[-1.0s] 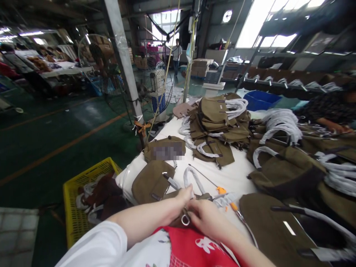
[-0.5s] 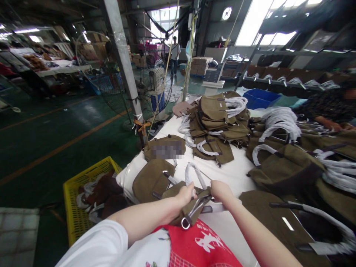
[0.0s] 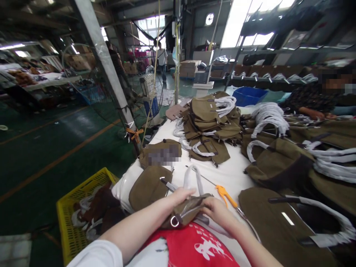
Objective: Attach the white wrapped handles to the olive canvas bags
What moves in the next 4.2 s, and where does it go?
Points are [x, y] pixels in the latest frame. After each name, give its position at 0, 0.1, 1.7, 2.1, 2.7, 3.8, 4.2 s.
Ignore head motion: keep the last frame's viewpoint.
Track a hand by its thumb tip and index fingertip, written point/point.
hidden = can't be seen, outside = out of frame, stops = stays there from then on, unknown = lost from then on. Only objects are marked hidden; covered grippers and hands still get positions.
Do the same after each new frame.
olive canvas bag with white handles: [186, 210] [184, 207] [135, 169] [113, 177] [141, 185] stops
olive canvas bag with white handles: [211, 152] [211, 152] [211, 152] [211, 152] [211, 152] [208, 169] [197, 194]
orange air blow gun with long nozzle: [223, 193] [223, 193] hidden hidden [229, 199] [218, 189] [218, 189]
left hand: [198, 190]/[190, 196] [192, 203]/[190, 196] [112, 164]/[110, 158] [108, 166]/[103, 156] [162, 189]/[161, 179] [188, 179]/[182, 161] [206, 199]/[203, 190]

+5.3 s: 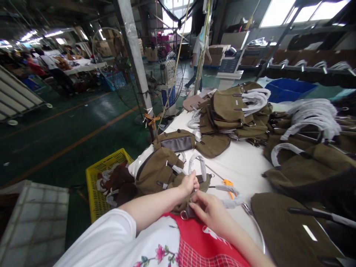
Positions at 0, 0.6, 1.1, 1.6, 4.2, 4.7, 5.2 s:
olive canvas bag with white handles: [188, 194] [191, 195] [190, 195] [183, 187] [158, 152] [158, 165] [156, 170]
orange air blow gun with long nozzle: [229, 185] [229, 185] [229, 185] [229, 185] hidden hidden [245, 193]
left hand: [195, 165]/[193, 181] [199, 167]/[194, 181] [194, 165]/[189, 179] [192, 182]/[192, 172] [163, 166]/[167, 156] [178, 170]/[178, 159] [172, 170]/[173, 160]
right hand: [193, 205]/[194, 207] [211, 189]/[210, 190] [214, 180]/[213, 182] [202, 188]/[205, 193] unknown

